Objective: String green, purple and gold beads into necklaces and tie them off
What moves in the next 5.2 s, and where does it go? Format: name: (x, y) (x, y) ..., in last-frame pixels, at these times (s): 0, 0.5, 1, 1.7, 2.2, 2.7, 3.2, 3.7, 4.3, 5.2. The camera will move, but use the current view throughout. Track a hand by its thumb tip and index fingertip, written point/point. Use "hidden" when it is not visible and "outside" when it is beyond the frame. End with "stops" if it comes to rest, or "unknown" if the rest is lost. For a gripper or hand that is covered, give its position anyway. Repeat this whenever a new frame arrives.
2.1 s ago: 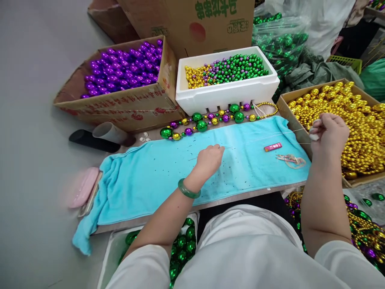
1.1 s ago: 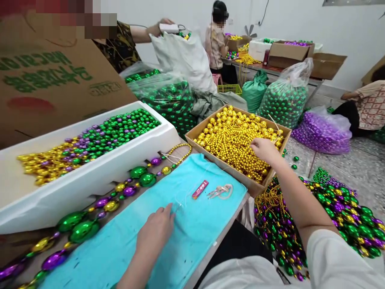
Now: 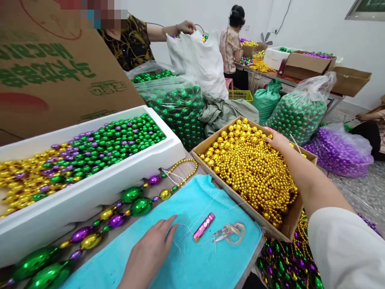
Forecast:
pair of large gold beads: hidden (206, 173) (186, 199) (179, 213) (162, 225) outside outside outside stops
three large gold beads: hidden hidden hidden (231, 132) (218, 131) (96, 288) outside outside stops
left hand: (175, 226)/(176, 217) (179, 177)/(205, 171) (175, 187)/(192, 181) (175, 198)/(187, 194) (150, 210)/(169, 200) outside outside outside unknown
right hand: (266, 138)/(271, 133) (198, 185)/(205, 172) (228, 127)/(233, 121) (231, 142)/(230, 132) (211, 132)/(209, 125) outside/(88, 272) outside/(75, 288) (84, 287)/(98, 268) unknown

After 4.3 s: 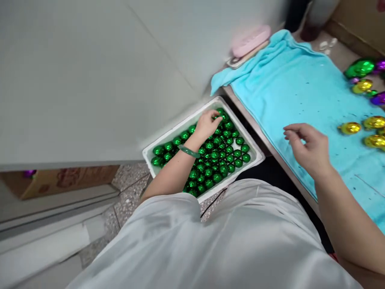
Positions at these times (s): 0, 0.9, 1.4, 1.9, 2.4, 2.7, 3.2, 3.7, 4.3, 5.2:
large green bead: hidden hidden (203, 137) (228, 77) (334, 102) (334, 75) stops
pair of large green beads: hidden hidden (220, 114) (253, 114) (359, 102) (347, 105) stops
large green bead: hidden hidden hidden hidden hidden hidden hidden (193, 173) (221, 151) (220, 163)
left hand: (221, 118)/(220, 115) (222, 180)/(231, 170) (200, 135)/(210, 134) (233, 81)/(227, 61) (326, 111)/(363, 81) (255, 66)/(253, 56) (199, 171)/(189, 162) (196, 183)/(194, 168) (223, 160)/(211, 138) (222, 159)/(215, 147)
right hand: (288, 133)/(283, 130) (241, 156)/(242, 156) (222, 120)/(216, 120) (249, 112)/(253, 94) (355, 107)/(383, 79) outside (260, 149)/(256, 142) (267, 144)/(263, 140) (221, 161)/(219, 143) (221, 153)/(210, 142)

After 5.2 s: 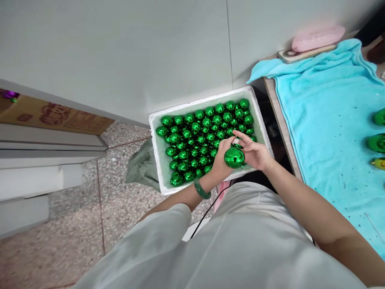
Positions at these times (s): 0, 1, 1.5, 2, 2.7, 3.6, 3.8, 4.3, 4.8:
large green bead: (235, 157) (254, 150) (259, 153) (263, 155) (383, 127) (378, 135) stops
large green bead: hidden hidden (174, 182) (192, 176) (357, 112) (369, 120) stops
left hand: (240, 154)/(236, 139) (218, 174)/(218, 166) (183, 174)/(179, 179) (207, 170)/(203, 170) (357, 130)/(379, 100) outside outside outside unknown
right hand: (244, 149)/(233, 133) (262, 134)/(248, 143) (264, 138)/(251, 147) (272, 141)/(259, 148) outside (370, 163)/outside (352, 190)/(374, 184) unknown

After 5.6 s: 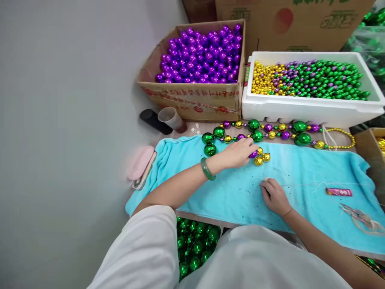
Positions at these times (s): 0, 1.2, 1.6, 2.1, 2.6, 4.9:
pair of large purple beads: (253, 153) (245, 158) stops
handful of large purple beads: hidden hidden (216, 71) (251, 142) (252, 146) (246, 142)
left hand: (248, 155)/(255, 152) (224, 94)/(227, 92) (223, 63)/(231, 66) (250, 152)/(254, 145) (252, 163)/(255, 147) unknown
right hand: (263, 188)/(259, 187) (261, 190)/(258, 187) (260, 190)/(257, 187) (263, 188)/(259, 187) (272, 188)/(267, 186) (356, 71)/(342, 76)

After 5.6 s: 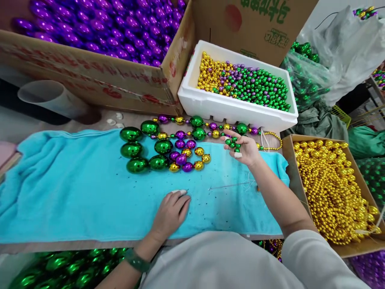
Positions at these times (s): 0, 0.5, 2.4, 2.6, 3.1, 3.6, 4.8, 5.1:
handful of small green beads: (233, 144) (224, 152) (223, 159) stops
small purple beads: hidden hidden hidden hidden (264, 98) (227, 161) (234, 172) (234, 172)
left hand: (188, 202)/(190, 199) (188, 202)/(190, 199) (184, 204)/(189, 198) (208, 196)/(217, 192) (223, 179)/(227, 181) (221, 178)/(226, 174) (220, 186)/(222, 176) (220, 185)/(222, 177)
right hand: (237, 143)/(225, 132) (221, 156)/(219, 154) (272, 89)/(268, 88) (265, 92)/(261, 89) (259, 104)/(253, 102) (229, 162)/(227, 162) (257, 100)/(251, 99) (254, 103)/(252, 105)

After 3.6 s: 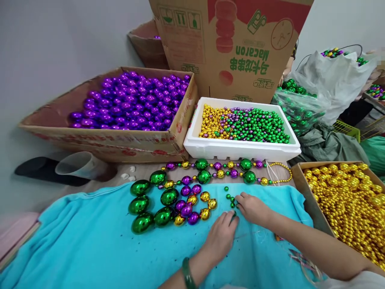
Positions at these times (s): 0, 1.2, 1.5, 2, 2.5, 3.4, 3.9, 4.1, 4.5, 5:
small purple beads: (237, 204) (246, 218) stops
small purple beads: hidden hidden hidden (254, 135) (242, 197) stops
small purple bead: hidden hidden hidden hidden hidden hidden (246, 193) (243, 193) (238, 193) (238, 193)
left hand: (232, 226)/(238, 220) (233, 237)/(233, 224) (232, 235)/(234, 224) (235, 236)/(236, 225) (233, 235)/(235, 225) (231, 234)/(234, 225) (235, 234)/(236, 226) (236, 235)/(237, 227) (233, 237)/(235, 229) (233, 239)/(235, 230)
right hand: (239, 205)/(237, 203) (257, 136)/(252, 135) (256, 139)/(254, 140) (252, 140)/(250, 138) (243, 187)/(237, 183) (241, 133)/(241, 133) (246, 197)/(244, 196) (243, 196)/(239, 192) (216, 155)/(214, 157) unknown

